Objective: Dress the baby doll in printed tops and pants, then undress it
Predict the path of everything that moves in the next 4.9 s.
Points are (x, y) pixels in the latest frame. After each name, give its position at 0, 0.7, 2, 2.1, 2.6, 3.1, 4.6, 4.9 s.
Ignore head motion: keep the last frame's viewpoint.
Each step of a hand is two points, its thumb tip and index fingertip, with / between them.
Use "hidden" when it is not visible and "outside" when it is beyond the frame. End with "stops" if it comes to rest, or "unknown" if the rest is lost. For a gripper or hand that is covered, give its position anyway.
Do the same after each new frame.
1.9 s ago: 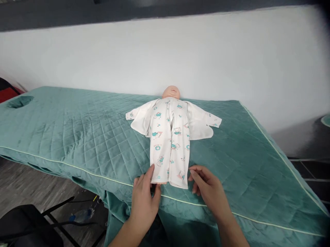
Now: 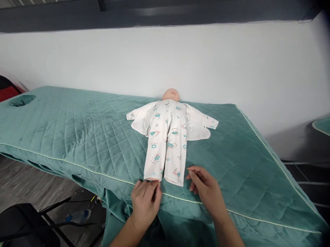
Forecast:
white printed baby pants: (168, 137) (167, 135) (160, 134) (161, 134) (167, 136) stops
left hand: (156, 184)/(159, 183) (147, 180)/(154, 174) (138, 180)/(140, 179) (139, 181)/(141, 179) (147, 136)/(152, 128) (160, 143)/(165, 138) (136, 125)/(131, 121) (136, 125)/(135, 124)
right hand: (189, 169)/(187, 170) (190, 170)/(188, 171) (169, 182)/(164, 180) (170, 183)/(165, 181) (185, 138)/(181, 134) (185, 139)/(184, 144) (204, 133)/(209, 132) (202, 130)/(207, 134)

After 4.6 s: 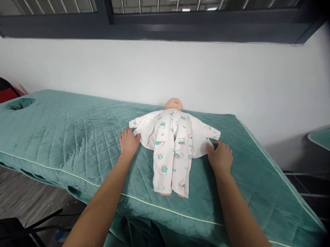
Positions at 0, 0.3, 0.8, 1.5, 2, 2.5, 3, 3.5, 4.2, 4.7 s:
white printed baby top: (173, 127) (174, 127) (172, 127) (174, 129) (175, 133) stops
left hand: (138, 133)/(133, 129) (138, 133)/(137, 132) (138, 131)/(137, 135) (164, 112)/(165, 116) (173, 106)/(175, 108) (172, 107)/(173, 109) (173, 108)/(174, 109) (173, 109)/(175, 110) (173, 110)/(176, 107) (172, 110)/(178, 110)
right hand: (207, 144)/(212, 142) (205, 141)/(210, 145) (187, 131)/(185, 134) (180, 109)/(181, 114) (181, 110)/(178, 112) (181, 110)/(178, 110) (178, 109)/(175, 108) (176, 111)/(175, 110) (175, 113)/(176, 112) (176, 111)/(177, 113)

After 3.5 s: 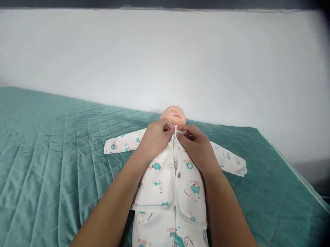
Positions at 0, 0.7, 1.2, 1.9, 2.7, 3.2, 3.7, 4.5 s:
left hand: (173, 129)/(176, 131) (172, 130)/(177, 125) (170, 131)/(180, 131) (167, 129)/(178, 129) (166, 143)/(171, 142) (169, 150)/(170, 152) (173, 149)/(174, 149) (175, 155)/(177, 147)
right hand: (178, 133)/(176, 129) (176, 136)/(177, 132) (178, 133)/(178, 137) (180, 131)/(176, 134) (174, 162)/(176, 141) (178, 163)/(176, 156) (180, 162)/(176, 151) (176, 167)/(175, 154)

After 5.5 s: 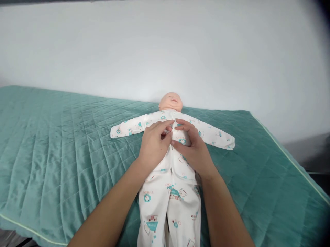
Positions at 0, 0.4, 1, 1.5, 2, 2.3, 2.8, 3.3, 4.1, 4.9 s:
left hand: (168, 133)/(177, 123) (171, 132)/(177, 127) (169, 131)/(172, 133) (167, 131)/(171, 129) (172, 128)/(174, 129) (170, 130)/(173, 130) (168, 127)/(171, 124) (164, 125)/(172, 125) (168, 139)/(169, 142) (165, 140)/(160, 141)
right hand: (173, 141)/(176, 131) (173, 141)/(174, 130) (175, 138)/(176, 132) (176, 137)/(175, 134) (177, 136)/(175, 130) (176, 136)/(174, 133) (176, 137)/(171, 133) (175, 138)/(167, 131) (180, 138)/(176, 144) (177, 144)/(167, 143)

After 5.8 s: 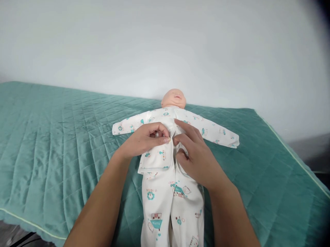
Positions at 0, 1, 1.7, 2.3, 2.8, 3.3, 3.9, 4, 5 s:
left hand: (171, 139)/(166, 140) (171, 139)/(167, 140) (172, 139)/(168, 140) (178, 143)/(174, 145) (175, 143)/(174, 145) (177, 142)/(174, 144) (176, 142)/(175, 142) (177, 142)/(174, 142) (171, 146)/(174, 145)
right hand: (184, 151)/(176, 148) (183, 148)/(172, 141) (182, 146)/(179, 146) (182, 143)/(180, 142) (176, 147)/(181, 141) (180, 145)/(178, 141) stops

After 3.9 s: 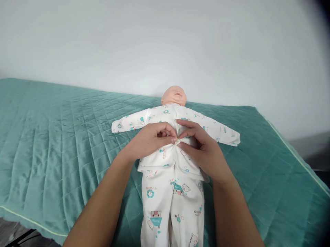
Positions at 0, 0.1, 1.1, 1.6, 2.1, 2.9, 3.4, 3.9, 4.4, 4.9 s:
left hand: (177, 139)/(176, 140) (177, 139)/(175, 140) (171, 144)/(175, 143) (168, 145)/(173, 145) (169, 145)/(171, 145) (170, 141)/(173, 139) (167, 142)/(174, 144) (172, 127)/(179, 123) (168, 125)/(178, 119) (173, 119)/(180, 109)
right hand: (180, 142)/(179, 139) (180, 143)/(178, 139) (180, 143)/(178, 138) (181, 142)/(178, 138) (181, 140)/(178, 138) (180, 140)/(180, 131) (178, 142)/(179, 126) (178, 141)/(180, 124) (179, 137)/(179, 126) (180, 135)/(178, 127)

